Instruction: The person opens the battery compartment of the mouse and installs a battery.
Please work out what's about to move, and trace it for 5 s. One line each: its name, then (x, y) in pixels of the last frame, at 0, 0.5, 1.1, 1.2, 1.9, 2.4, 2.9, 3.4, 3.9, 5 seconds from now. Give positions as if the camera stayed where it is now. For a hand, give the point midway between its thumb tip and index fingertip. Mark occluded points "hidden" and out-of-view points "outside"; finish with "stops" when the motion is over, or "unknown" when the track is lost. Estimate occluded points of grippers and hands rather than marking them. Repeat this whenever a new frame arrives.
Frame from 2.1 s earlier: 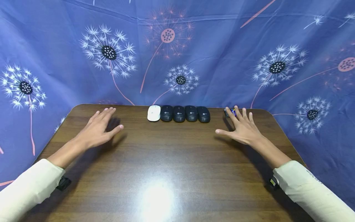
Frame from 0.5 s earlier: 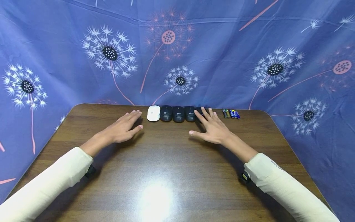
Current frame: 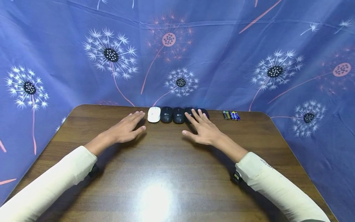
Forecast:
white computer mouse: (154, 115) (154, 115) (154, 115) (154, 115) (154, 115) (154, 115) (153, 118) (152, 121) (152, 124) (152, 130)
right hand: (187, 122) (178, 124) (167, 126) (165, 126) (157, 126) (157, 125) (156, 130) (156, 134) unknown

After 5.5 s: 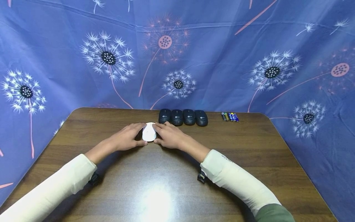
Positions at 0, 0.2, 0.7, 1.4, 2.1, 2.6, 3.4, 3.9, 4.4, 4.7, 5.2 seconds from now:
white battery cover: hidden hidden hidden hidden (152, 127) (153, 127) (153, 127) (152, 128) (151, 129) (151, 126) (156, 120)
right hand: (155, 134) (155, 133) (155, 133) (153, 130) (157, 132) (158, 132) (158, 131) (153, 132) (153, 133) (153, 130) (158, 122)

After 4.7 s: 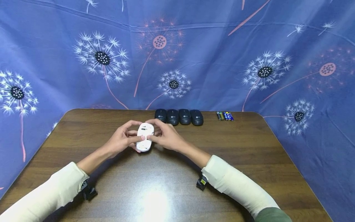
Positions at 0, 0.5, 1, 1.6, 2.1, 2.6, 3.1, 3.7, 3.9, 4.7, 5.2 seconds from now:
white battery cover: (147, 126) (152, 121) (158, 122) (168, 126) (175, 130) (183, 139) (186, 143) stops
left hand: (146, 132) (147, 133) (147, 133) (145, 132) (144, 130) (142, 129) (143, 128) (142, 129) stops
right hand: (149, 131) (153, 123) (159, 124) (169, 128) (177, 132) (185, 141) (188, 146) (188, 147) (189, 146) (201, 142) (213, 136)

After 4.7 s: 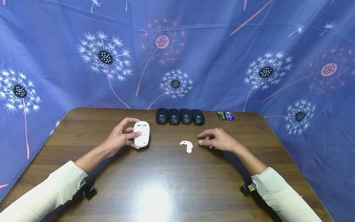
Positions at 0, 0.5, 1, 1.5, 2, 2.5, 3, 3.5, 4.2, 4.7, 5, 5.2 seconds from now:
blue AA battery: (232, 116) (232, 116) (232, 116) (232, 116) (232, 116) (233, 116) (234, 116) (237, 117) (236, 116) (240, 115) stops
right hand: (202, 141) (214, 135) (224, 131) (233, 126) (238, 119) (236, 117) (237, 117) (240, 117) (239, 114) (243, 113) stops

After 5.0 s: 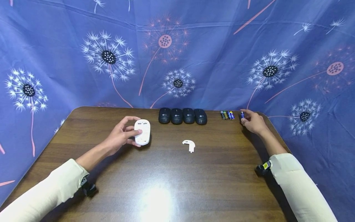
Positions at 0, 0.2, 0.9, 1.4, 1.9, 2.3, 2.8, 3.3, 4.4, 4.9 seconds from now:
blue AA battery: (242, 115) (242, 115) (235, 114) (225, 114) (215, 115) (208, 116) (197, 118) (187, 121) (165, 124) (159, 123)
right hand: (246, 115) (246, 114) (238, 113) (228, 114) (218, 115) (211, 115) (199, 117) (188, 121) (165, 124) (159, 123)

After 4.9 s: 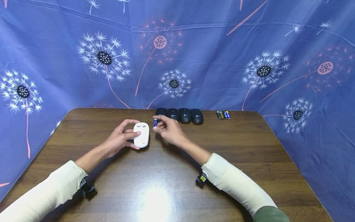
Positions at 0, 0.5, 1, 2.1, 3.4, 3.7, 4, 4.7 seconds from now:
white computer mouse: (141, 135) (142, 136) (142, 136) (143, 135) (142, 134) (140, 135) (140, 138) (138, 142)
blue AA battery: (155, 123) (151, 122) (146, 126) (147, 132) (146, 130) (143, 131) (142, 133) (141, 136)
left hand: (141, 128) (142, 129) (143, 130) (143, 128) (141, 127) (140, 129) (139, 132) (137, 135)
right hand: (155, 123) (150, 123) (146, 126) (147, 128) (148, 126) (148, 131) (147, 133) (146, 136)

